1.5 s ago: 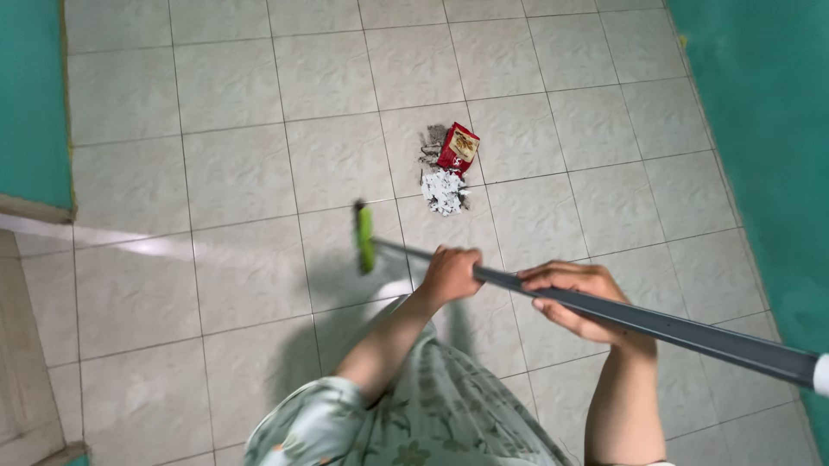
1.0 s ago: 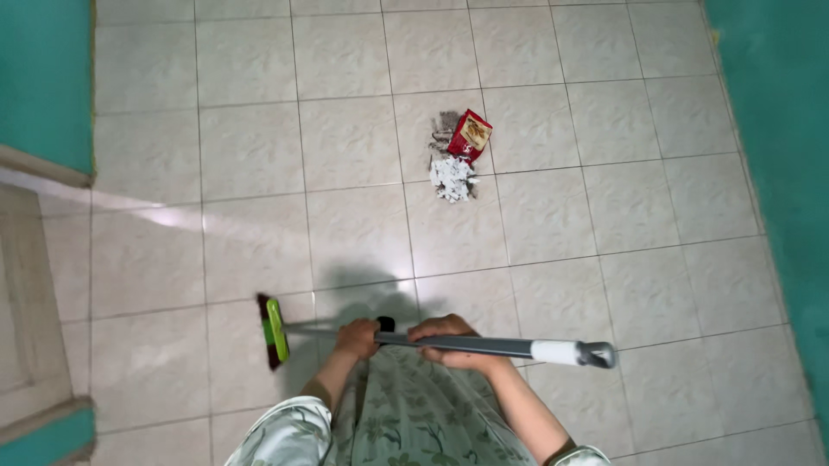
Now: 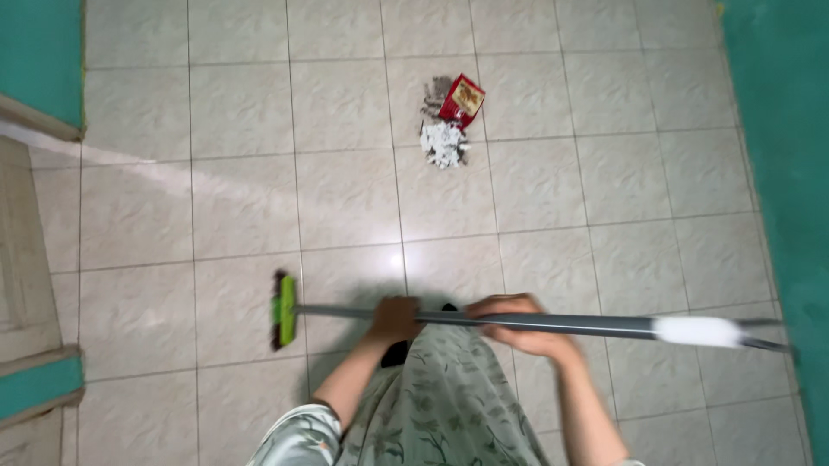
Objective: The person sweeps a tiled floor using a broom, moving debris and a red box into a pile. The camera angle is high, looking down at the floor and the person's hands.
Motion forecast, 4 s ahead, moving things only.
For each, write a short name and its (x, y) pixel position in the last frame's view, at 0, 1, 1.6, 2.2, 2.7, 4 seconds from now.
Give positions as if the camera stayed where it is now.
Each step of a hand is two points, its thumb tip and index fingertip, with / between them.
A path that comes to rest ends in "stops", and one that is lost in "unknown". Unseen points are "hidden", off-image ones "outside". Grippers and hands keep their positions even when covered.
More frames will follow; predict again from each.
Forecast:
broom with green head and gray handle: (440, 317) (557, 382) outside outside outside outside
left hand: (417, 323)/(414, 315) (538, 352)/(536, 346) (303, 454)/(301, 442) (472, 447)/(477, 443) outside outside
right hand: (485, 331)/(471, 317) (586, 448)/(590, 434) outside outside outside outside

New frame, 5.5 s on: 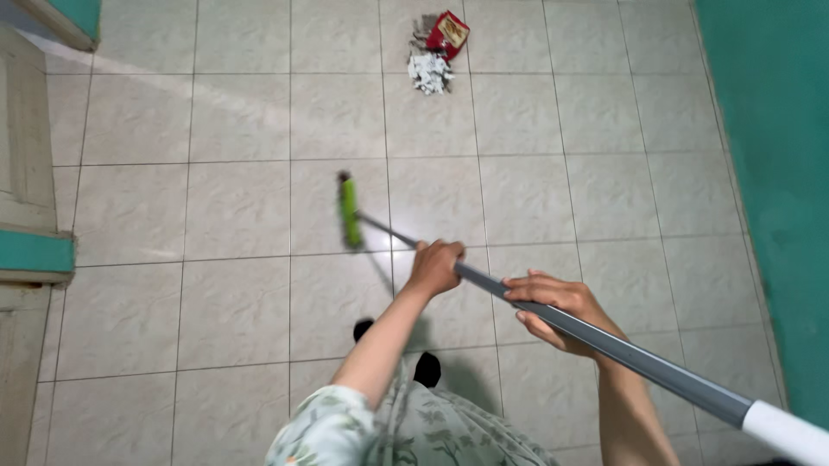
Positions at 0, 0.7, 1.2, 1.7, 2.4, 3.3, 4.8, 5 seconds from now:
broom with green head and gray handle: (482, 281) (381, 191) (469, 54) (325, 69) outside outside (419, 25) outside
left hand: (454, 270)/(458, 262) (371, 208)/(371, 199) (454, 87)/(458, 81) (309, 99)/(307, 94) outside outside (410, 69)/(415, 61) (414, 34)/(418, 26)
right hand: (516, 311)/(506, 294) (397, 174)/(390, 170) (487, 17)/(481, 13) (346, 38)/(338, 33) outside outside outside outside

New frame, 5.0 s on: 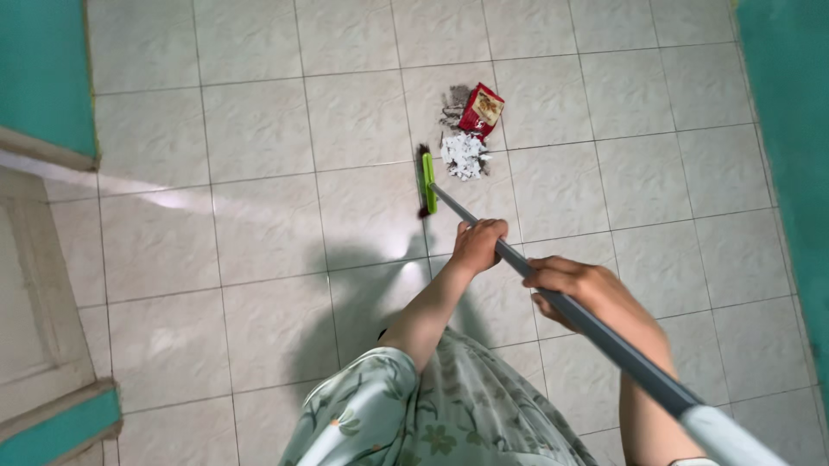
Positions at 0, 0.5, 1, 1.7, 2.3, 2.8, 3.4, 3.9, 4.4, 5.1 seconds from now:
broom with green head and gray handle: (514, 259) (399, 354) (506, 371) (509, 465) outside outside outside (526, 411) (451, 343) (466, 257)
left hand: (496, 245)/(501, 239) (377, 351)/(371, 343) (476, 356)/(478, 342) (470, 430)/(473, 422) outside/(433, 456) (573, 462)/(575, 462) outside (500, 368)/(505, 362) (414, 330)/(412, 321) (443, 251)/(447, 242)
right hand: (542, 302)/(533, 287) (434, 374)/(425, 363) (552, 404)/(540, 396) outside outside outside outside outside (503, 365)/(491, 355) (499, 281)/(486, 268)

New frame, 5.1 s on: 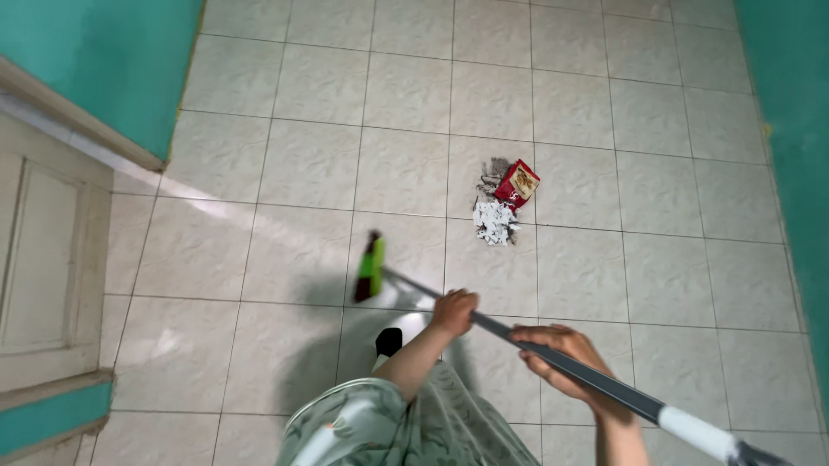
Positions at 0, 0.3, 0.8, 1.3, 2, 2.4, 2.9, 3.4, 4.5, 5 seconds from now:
broom with green head and gray handle: (492, 325) (522, 279) (390, 255) (506, 186) (423, 119) (342, 119) (477, 95) (378, 111) (502, 198) (345, 267)
left hand: (469, 314)/(474, 306) (505, 272)/(510, 266) (367, 261)/(366, 254) (483, 194)/(489, 185) (399, 142)/(398, 139) (327, 141)/(326, 134) (474, 123)/(477, 117) (365, 141)/(366, 137) (478, 216)/(482, 209) (332, 279)/(324, 273)
right hand: (525, 356)/(514, 340) (540, 311)/(536, 294) (426, 258)/(415, 249) (545, 180)/(531, 170) (454, 100)/(445, 91) (364, 95)/(354, 86) (480, 62)/(481, 57) (401, 75)/(392, 66) (533, 186)/(526, 167) (369, 265)/(363, 255)

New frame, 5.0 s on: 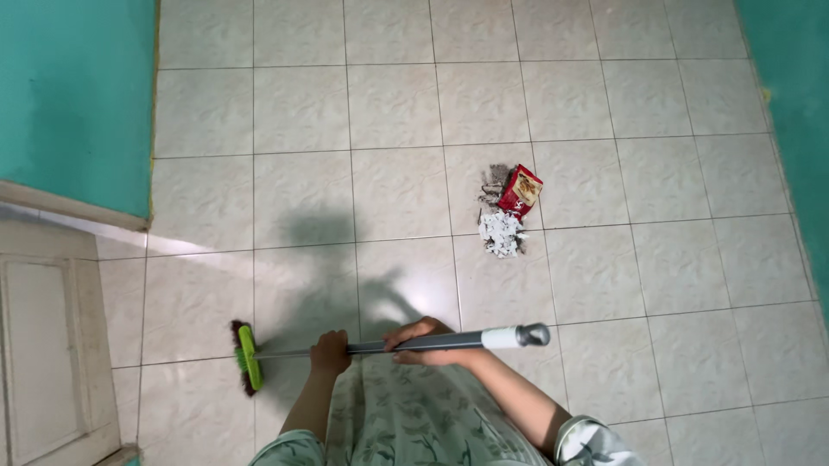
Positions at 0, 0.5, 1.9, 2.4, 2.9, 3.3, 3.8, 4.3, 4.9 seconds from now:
broom with green head and gray handle: (368, 347) (550, 341) (588, 425) outside outside outside outside outside outside
left hand: (352, 348)/(343, 343) (513, 326)/(521, 322) (559, 383)/(566, 379) (475, 457)/(475, 453) outside outside outside outside outside
right hand: (399, 361)/(390, 349) (612, 382)/(594, 365) outside outside outside outside outside outside outside

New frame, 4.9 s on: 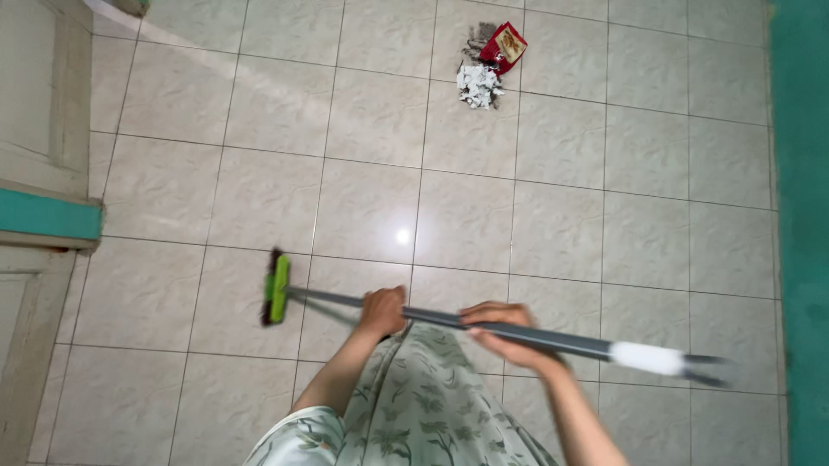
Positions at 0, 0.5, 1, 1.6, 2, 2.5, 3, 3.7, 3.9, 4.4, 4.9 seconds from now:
broom with green head and gray handle: (433, 317) (498, 288) (425, 259) (330, 244) (381, 183) (321, 179) (447, 79) (265, 80) (289, 65) outside (352, 25)
left hand: (397, 314)/(399, 302) (474, 278)/(478, 271) (397, 260)/(403, 249) (321, 247)/(328, 236) (389, 189)/(393, 183) (309, 192)/(308, 181) (440, 110)/(443, 103) (258, 105)/(260, 100) (287, 98)/(295, 87) (414, 21)/(416, 16) (335, 54)/(334, 45)
right hand: (466, 327)/(460, 324) (527, 317)/(519, 303) (447, 269)/(446, 250) (334, 248)/(335, 242) (361, 192)/(359, 179) (337, 172)/(335, 164) (451, 43)/(448, 36) (280, 51)/(271, 46) (297, 27)/(288, 22) outside outside

